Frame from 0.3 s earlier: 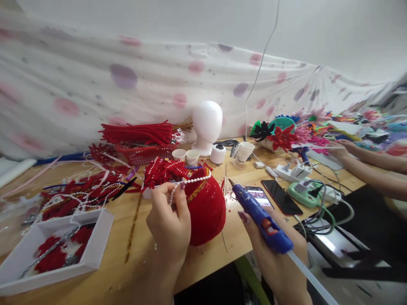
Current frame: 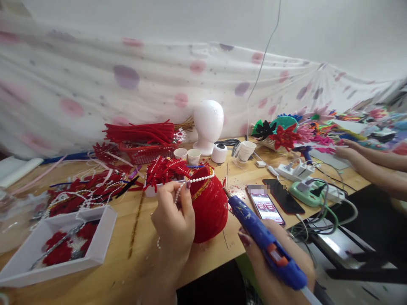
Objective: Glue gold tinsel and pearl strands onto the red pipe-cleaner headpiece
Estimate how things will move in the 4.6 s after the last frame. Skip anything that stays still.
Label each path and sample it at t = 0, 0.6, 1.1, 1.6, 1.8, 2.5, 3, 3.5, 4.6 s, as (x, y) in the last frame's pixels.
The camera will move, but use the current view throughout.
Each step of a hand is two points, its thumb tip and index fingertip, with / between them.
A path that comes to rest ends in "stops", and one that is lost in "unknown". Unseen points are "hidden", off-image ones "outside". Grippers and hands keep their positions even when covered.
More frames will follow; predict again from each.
blue hot glue gun: (264, 240) (258, 226) (254, 217) (248, 213) (246, 211) (257, 212) (254, 205) (251, 211) (253, 206)
red pipe-cleaner headpiece: (207, 208) (209, 204) (207, 202) (204, 201) (204, 201) (212, 195) stops
white pearl strand: (196, 180) (202, 186) (200, 191) (193, 188) (192, 189) (204, 178) (205, 176) (206, 176) (206, 181)
left hand: (183, 184)/(181, 186) (189, 198)/(194, 195) (186, 203)/(190, 204) (178, 198)/(180, 196) (176, 200)/(180, 198) (196, 180)/(194, 183) (200, 178)/(196, 180) (199, 176)/(196, 178) (193, 186)/(193, 188)

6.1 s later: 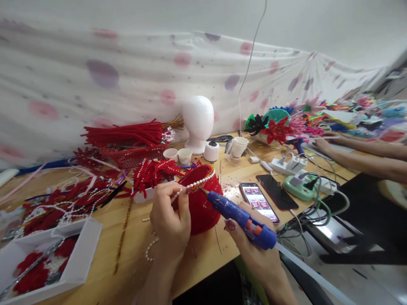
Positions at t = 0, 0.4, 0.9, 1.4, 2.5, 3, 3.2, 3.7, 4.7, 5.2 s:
blue hot glue gun: (242, 220) (236, 223) (236, 223) (238, 221) (240, 234) (245, 233) (247, 224) (249, 217) (254, 215) (252, 211)
white pearl strand: (196, 184) (197, 183) (199, 184) (195, 186) (198, 183) (198, 184) (198, 184) (197, 185) (203, 199) (202, 196)
left hand: (182, 187)/(183, 190) (182, 187)/(183, 190) (185, 187)/(185, 194) (178, 191)/(180, 200) (181, 181)/(180, 190) (182, 181)/(179, 191) (181, 181)/(179, 191) (179, 184)/(177, 192) (193, 205)/(192, 212) (185, 201)/(185, 213)
right hand: (223, 216)/(232, 234) (219, 219)/(227, 235) (218, 218)/(229, 236) (220, 215)/(230, 235) (222, 229)/(226, 238) (225, 226)/(236, 244) (232, 218)/(231, 235) (249, 199)/(237, 219) (266, 202)/(241, 209) (262, 199)/(242, 210)

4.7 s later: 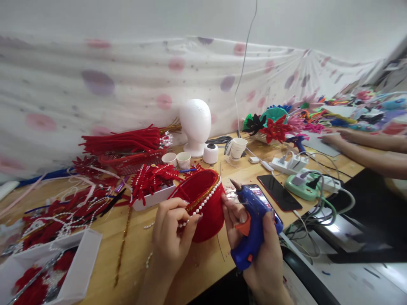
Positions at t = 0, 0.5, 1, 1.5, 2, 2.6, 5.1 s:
blue hot glue gun: (254, 220) (250, 215) (254, 211) (257, 211) (242, 189) (237, 195) (229, 191)
red pipe-cleaner headpiece: (201, 207) (200, 206) (201, 204) (197, 208) (156, 245) (156, 240) (130, 270)
white pearl strand: (201, 206) (200, 202) (201, 201) (190, 202) (143, 225) (152, 226) (136, 267)
left hand: (192, 212)/(191, 219) (183, 208)/(183, 221) (183, 206)/(184, 218) (176, 210)/(165, 218) (121, 242)/(95, 259) (134, 240)/(121, 243) (103, 295)/(109, 286)
right hand: (265, 207)/(240, 215) (261, 204)/(241, 216) (263, 201)/(242, 214) (272, 201)/(247, 219) (231, 186)/(229, 187) (238, 210)/(239, 208) (187, 208)/(189, 201)

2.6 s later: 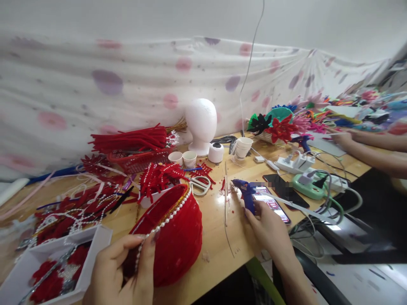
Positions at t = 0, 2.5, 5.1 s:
blue hot glue gun: (245, 193) (238, 189) (238, 189)
red pipe-cleaner headpiece: (170, 236) (148, 264) hidden
white pearl strand: (165, 222) (154, 261) hidden
thin wooden stick: (226, 195) (226, 195) (208, 224)
left hand: (150, 235)/(137, 238) (124, 287)/(129, 278) unknown
right hand: (245, 208)/(246, 207) (195, 206)/(196, 199) (186, 211)/(196, 232)

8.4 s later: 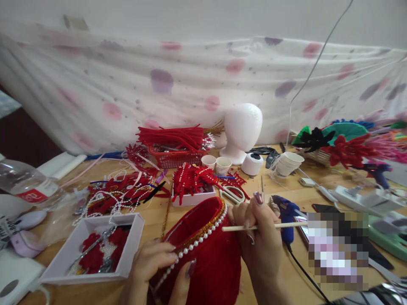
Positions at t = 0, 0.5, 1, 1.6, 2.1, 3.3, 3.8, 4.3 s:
red pipe-cleaner headpiece: (203, 254) (203, 252) (202, 259) (208, 274) (205, 275) (207, 292) (200, 266) (202, 270)
white pearl strand: hidden hidden (200, 242) (199, 240) (194, 242) (188, 240) (188, 233) (191, 237)
thin wooden stick: (265, 226) (261, 226) (259, 226) (275, 231) (272, 228) (276, 246) (255, 221) (262, 227)
right hand: (254, 193)/(250, 233) (251, 194)/(248, 232) (242, 196)/(245, 230) (248, 201)/(250, 232) (246, 193)/(236, 204) (252, 204)/(245, 237) (232, 191)/(226, 182) (243, 195)/(233, 201)

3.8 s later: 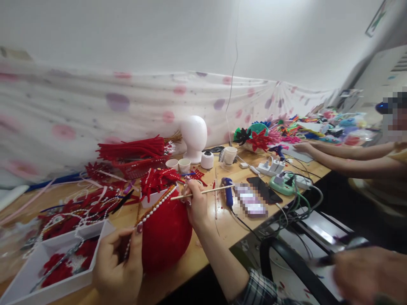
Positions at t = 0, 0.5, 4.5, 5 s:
red pipe-cleaner headpiece: (164, 230) (165, 231) (179, 205) (179, 206)
thin wooden stick: (202, 192) (205, 194) (223, 194) (224, 195)
right hand: (184, 176)/(181, 172) (191, 177)/(186, 183) (210, 180)/(205, 202) (208, 181)/(204, 203)

